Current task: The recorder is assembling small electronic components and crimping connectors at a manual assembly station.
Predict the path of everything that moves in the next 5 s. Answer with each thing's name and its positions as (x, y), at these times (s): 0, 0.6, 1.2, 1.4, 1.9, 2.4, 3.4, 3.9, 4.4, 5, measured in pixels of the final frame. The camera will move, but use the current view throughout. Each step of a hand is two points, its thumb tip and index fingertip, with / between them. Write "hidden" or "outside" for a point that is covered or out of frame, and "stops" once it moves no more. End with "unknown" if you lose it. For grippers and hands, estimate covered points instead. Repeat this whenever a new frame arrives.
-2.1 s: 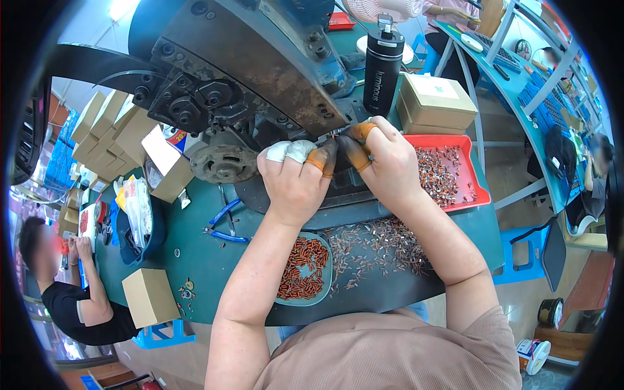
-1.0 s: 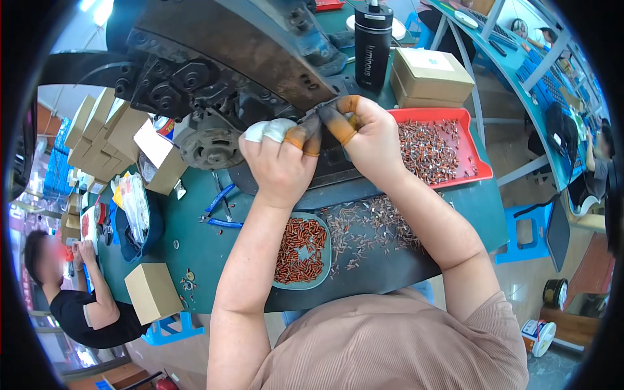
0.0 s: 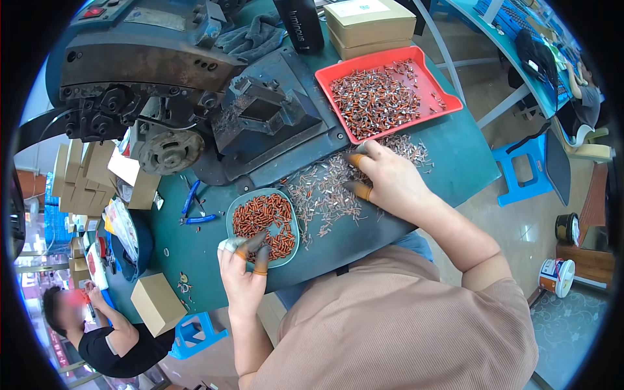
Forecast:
thin metal feed strip: hidden hidden hidden hidden hidden hidden (44, 222) (66, 249) (84, 255) (31, 257)
left hand: (263, 250)/(262, 237) (246, 258)/(243, 246) (68, 264)/(56, 258) unknown
right hand: (351, 186)/(351, 160) (332, 217)/(325, 203) (334, 194)/(328, 187) (330, 196)/(325, 190) (342, 171)/(340, 166) (342, 139)/(337, 133) unknown

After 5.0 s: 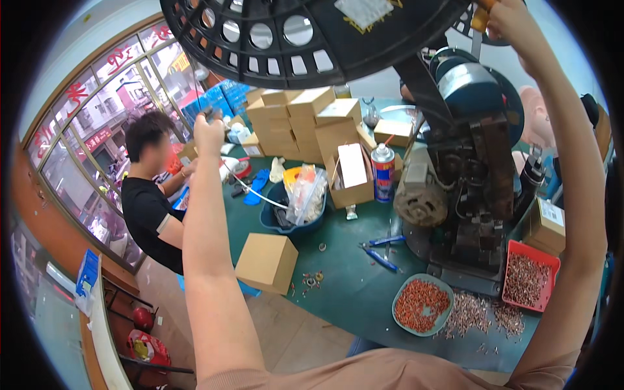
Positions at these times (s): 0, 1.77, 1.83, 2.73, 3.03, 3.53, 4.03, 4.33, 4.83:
large black perforated reel: (297, 24) outside outside (316, 76) stops
thin metal feed strip: (200, 102) (198, 127) (197, 127) (324, 141) stops
small copper coil component: hidden hidden hidden hidden hidden (423, 300) (431, 312) (435, 315) (422, 317)
left hand: (220, 112)/(211, 109) (205, 137)/(201, 128) (207, 138)/(202, 128) (359, 289)/(376, 272) (412, 311)/(421, 294) (416, 306)/(423, 297) (424, 323)/(430, 306) (425, 322)/(429, 308) (420, 323)/(417, 315)
right hand: outside outside outside (470, 296)/(470, 265) (488, 334)/(487, 318) (449, 324)/(448, 315) (436, 315)/(432, 314) (436, 318)/(430, 315) (479, 356)/(486, 346)

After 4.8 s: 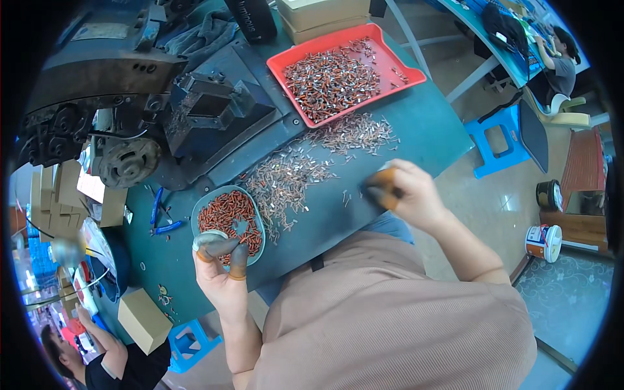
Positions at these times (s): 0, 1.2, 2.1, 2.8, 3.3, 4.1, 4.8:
small copper coil component: (242, 240) (203, 149) (203, 83) (202, 81) (284, 68) hidden hidden
left hand: (247, 247)/(233, 245) (206, 164)/(191, 161) (207, 112)/(194, 104) (207, 105)/(191, 102) (229, 187)/(214, 174) (228, 228)/(216, 225) (225, 231)/(211, 221)
right hand: (371, 200)/(367, 186) (251, 99)/(254, 85) (218, 83)/(223, 69) (218, 84)/(219, 69) (289, 75)/(285, 66) (237, 219)/(235, 212) (226, 219)/(227, 216)

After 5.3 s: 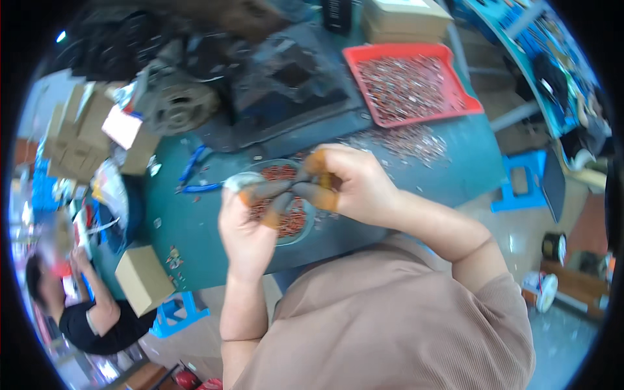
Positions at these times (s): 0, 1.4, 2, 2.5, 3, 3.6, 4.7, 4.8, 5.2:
small copper coil component: (293, 186) (283, 102) (287, 49) (287, 49) (285, 60) hidden hidden hidden hidden
small copper coil component: hidden hidden hidden hidden hidden hidden (291, 182) (300, 187) (314, 192)
left hand: (289, 201)/(281, 187) (278, 118)/(271, 112) (284, 75)/(274, 66) (285, 72)/(274, 67) (283, 84)/(271, 73) (273, 189)/(264, 182) (290, 197)/(280, 183) (295, 199)/(286, 187) (313, 204)/(302, 193)
right hand: (308, 193)/(313, 179) (316, 74)/(327, 63) (301, 55)/(314, 47) (303, 59)/(312, 46) (299, 70)/(306, 62) (363, 150)/(364, 140) (309, 183)/(310, 179) (354, 181)/(355, 169) (416, 224)/(414, 206)

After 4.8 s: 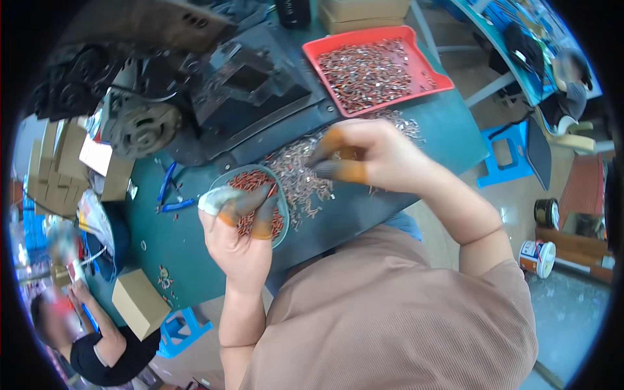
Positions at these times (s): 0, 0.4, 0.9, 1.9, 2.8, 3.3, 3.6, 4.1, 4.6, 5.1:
small copper coil component: (272, 190) (288, 194) (267, 164) (244, 55) (264, 85) hidden hidden hidden hidden hidden
small copper coil component: hidden hidden hidden hidden hidden hidden (254, 203) (265, 191) (297, 202) (288, 197)
left hand: (270, 203)/(258, 193) (289, 205)/(275, 196) (265, 180)/(255, 171) (244, 78)/(231, 73) (242, 132)/(226, 121) (244, 202)/(237, 198) (250, 215)/(242, 207) (270, 209)/(253, 193) (298, 211)/(287, 202) (287, 207)/(277, 199)
right hand: (327, 178)/(326, 165) (399, 212)/(395, 194) (367, 162)/(368, 148) (254, 55)/(260, 44) (279, 77)/(282, 67) (321, 148)/(315, 132) (271, 198)/(269, 186) (266, 194)/(273, 192) (391, 196)/(388, 183) (384, 197)/(394, 186)

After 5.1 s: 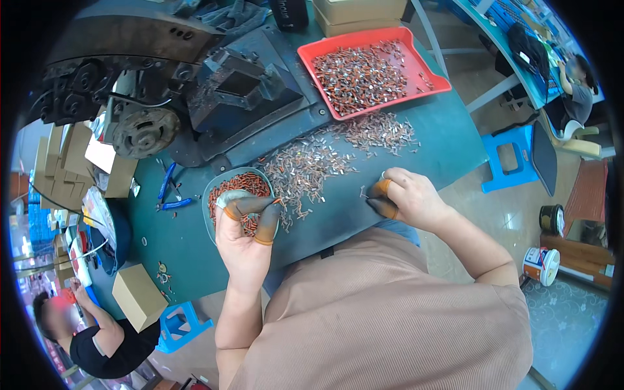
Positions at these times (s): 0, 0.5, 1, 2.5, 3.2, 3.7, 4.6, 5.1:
small copper coil component: (277, 200) (222, 87) (234, 64) hidden hidden hidden hidden hidden
small copper coil component: hidden hidden hidden hidden (252, 195) (259, 186) (282, 194) (242, 126)
left hand: (277, 210)/(266, 202) (226, 103)/(208, 102) (236, 88)/(221, 78) (250, 197)/(238, 184) (248, 211)/(242, 195) (259, 201)/(250, 185) (281, 205)/(271, 194) (241, 140)/(229, 137)
right hand: (377, 202)/(387, 191) (255, 66)/(261, 50) (254, 63)/(260, 48) (353, 71)/(352, 61) (258, 198)/(257, 192) (263, 190)/(267, 189) (387, 233)/(376, 209) (299, 112)/(305, 105)

